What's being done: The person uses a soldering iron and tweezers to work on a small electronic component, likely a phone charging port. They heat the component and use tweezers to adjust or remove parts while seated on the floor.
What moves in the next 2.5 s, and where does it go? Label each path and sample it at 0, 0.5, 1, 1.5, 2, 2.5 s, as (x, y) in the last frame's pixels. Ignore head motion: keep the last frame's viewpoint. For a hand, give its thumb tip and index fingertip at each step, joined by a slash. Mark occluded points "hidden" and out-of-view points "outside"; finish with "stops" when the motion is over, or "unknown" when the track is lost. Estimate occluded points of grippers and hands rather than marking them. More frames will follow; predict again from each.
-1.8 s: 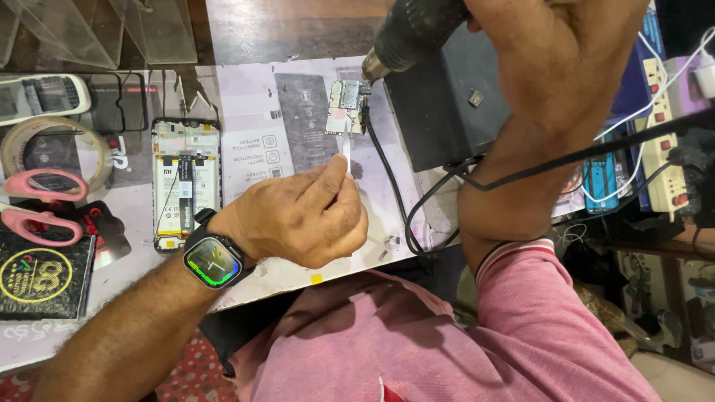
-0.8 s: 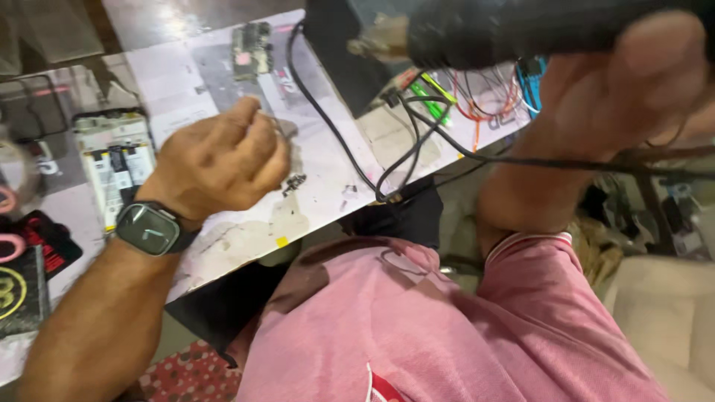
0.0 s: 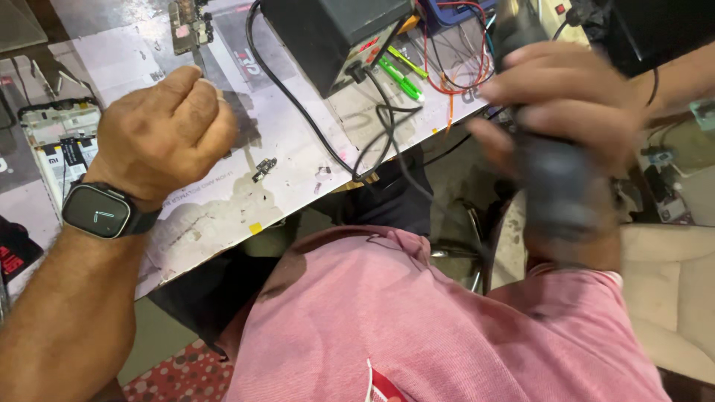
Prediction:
black hot air gun: (547, 134) (400, 91) (397, 97) (388, 103) (384, 100) (472, 101)
left hand: (210, 95)/(218, 105) (208, 89)/(215, 105) (218, 95)/(216, 108) (208, 96)/(215, 102) (218, 87)/(214, 99) (232, 100)/(219, 114)
right hand: (478, 128)/(542, 109) (385, 82)/(376, 71) (360, 93)/(385, 71) (372, 97)/(374, 81) (370, 93)/(372, 79) (437, 81)/(467, 73)

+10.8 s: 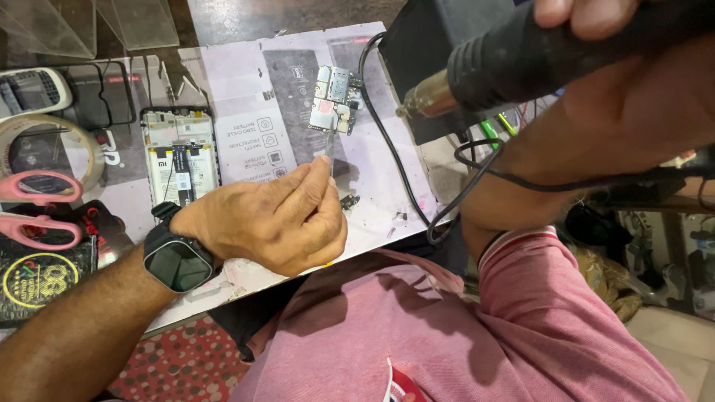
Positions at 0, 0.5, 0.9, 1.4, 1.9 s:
black hot air gun: hidden hidden hidden (398, 54) (413, 28)
left hand: (332, 197)/(326, 196) (330, 212)/(326, 204) stops

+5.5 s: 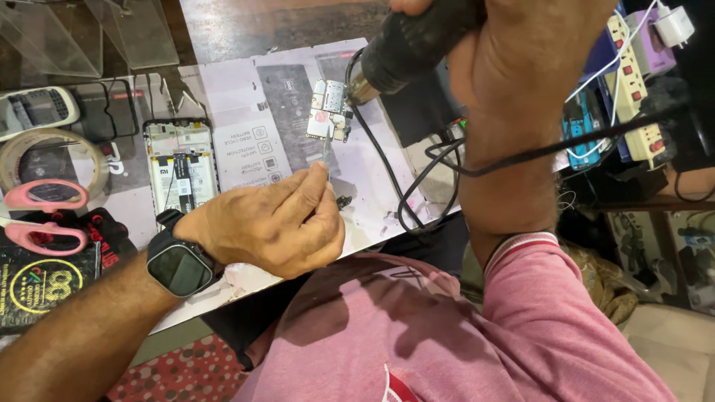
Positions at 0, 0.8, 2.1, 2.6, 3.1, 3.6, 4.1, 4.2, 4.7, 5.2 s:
black hot air gun: hidden (378, 76) hidden hidden (514, 28) (507, 69) (484, 83) (474, 72) (491, 77) (501, 76)
metal tweezers: (326, 154) (327, 155) (326, 156) (323, 156) (222, 109) (198, 77) (206, 83) stops
phone motherboard: (331, 111) (333, 129) (327, 113) (327, 113) (310, 103) (307, 100) (308, 109) (312, 112) stops
left hand: (329, 208)/(327, 203) (325, 209)/(327, 199) (327, 220)/(323, 206) (324, 213)/(323, 205) (252, 99)/(235, 103) (211, 66)/(189, 62) (223, 73)/(204, 72) stops

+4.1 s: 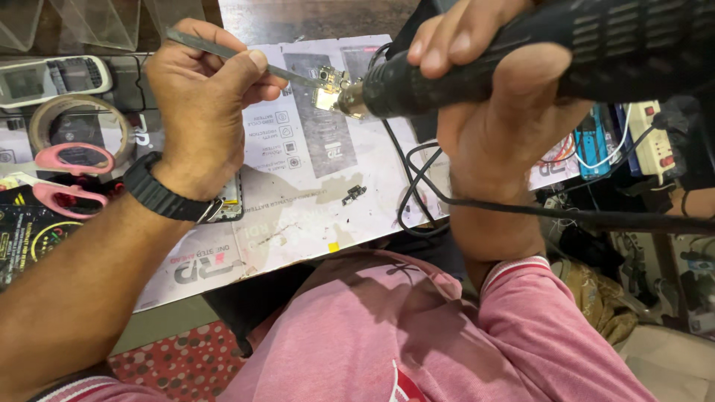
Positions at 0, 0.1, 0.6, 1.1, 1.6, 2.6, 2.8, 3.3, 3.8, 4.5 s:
black hot air gun: (514, 61) (505, 51) (521, 57) (530, 63) (545, 87) (556, 68) (553, 52) (547, 44) (558, 55) (564, 117)
metal tweezers: (240, 59) (242, 59) (242, 61) (240, 60) (243, 58) (255, 63) (254, 66) (257, 68) (257, 65) (245, 57)
phone motherboard: (334, 93) (338, 95) (338, 97) (339, 97) (341, 96) (350, 106) (350, 110) (351, 113) (350, 110) (341, 98)
left hand: (257, 50)/(240, 48) (257, 52)/(240, 50) (258, 54)/(241, 50) (257, 52)/(239, 49) (258, 51)/(241, 50) (269, 56)/(255, 53) (270, 61)/(256, 58) (273, 65)/(259, 59) (272, 62)/(258, 55) (256, 49)/(253, 57)
right hand: (546, 76)/(480, 42) (559, 62)/(493, 34) (550, 67)/(495, 30) (581, 60)/(526, 34) (589, 108)/(573, 43) (608, 75)/(568, 34) (631, 45)/(571, 28) (639, 29)/(534, 24) (630, 45)/(577, 26) (623, 113)/(607, 74)

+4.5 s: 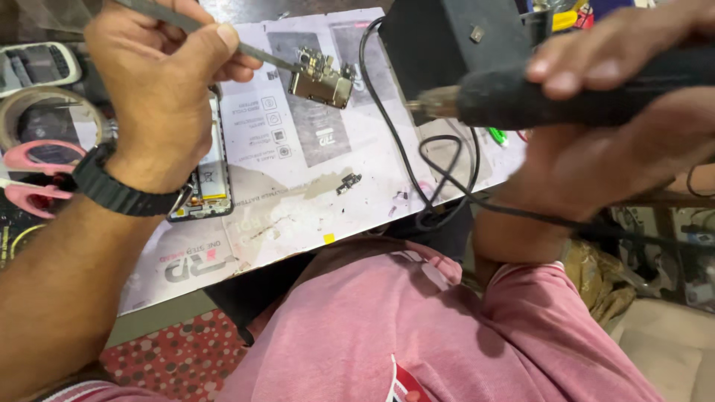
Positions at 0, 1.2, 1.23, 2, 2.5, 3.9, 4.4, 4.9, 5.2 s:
black hot air gun: (570, 96) (503, 131) (498, 131) (484, 132) (483, 138) (562, 192) (559, 149) (506, 65) (510, 37)
metal tweezers: (210, 33) (226, 47) (227, 47) (228, 53) (237, 54) (234, 43) (205, 34) (175, 24) (155, 17)
phone motherboard: (322, 79) (319, 78) (320, 78) (318, 84) (326, 86) (331, 90) (244, 42) (242, 33) (248, 38)
left hand: (222, 24)/(219, 34) (221, 48)/(227, 47) (223, 47)/(228, 48) (232, 42)/(231, 54) (237, 45)/(239, 55) (221, 37)/(223, 54) (99, 5)/(112, 15) (104, 17)/(119, 21) (114, 15)/(124, 13)
right hand: (639, 90)/(620, 44) (482, 121)/(501, 103) (479, 121)/(499, 104) (470, 124)/(482, 108) (474, 120)/(481, 115) (522, 180)/(546, 179) (496, 159)/(551, 108) (473, 58)/(534, 7) (477, 28)/outside

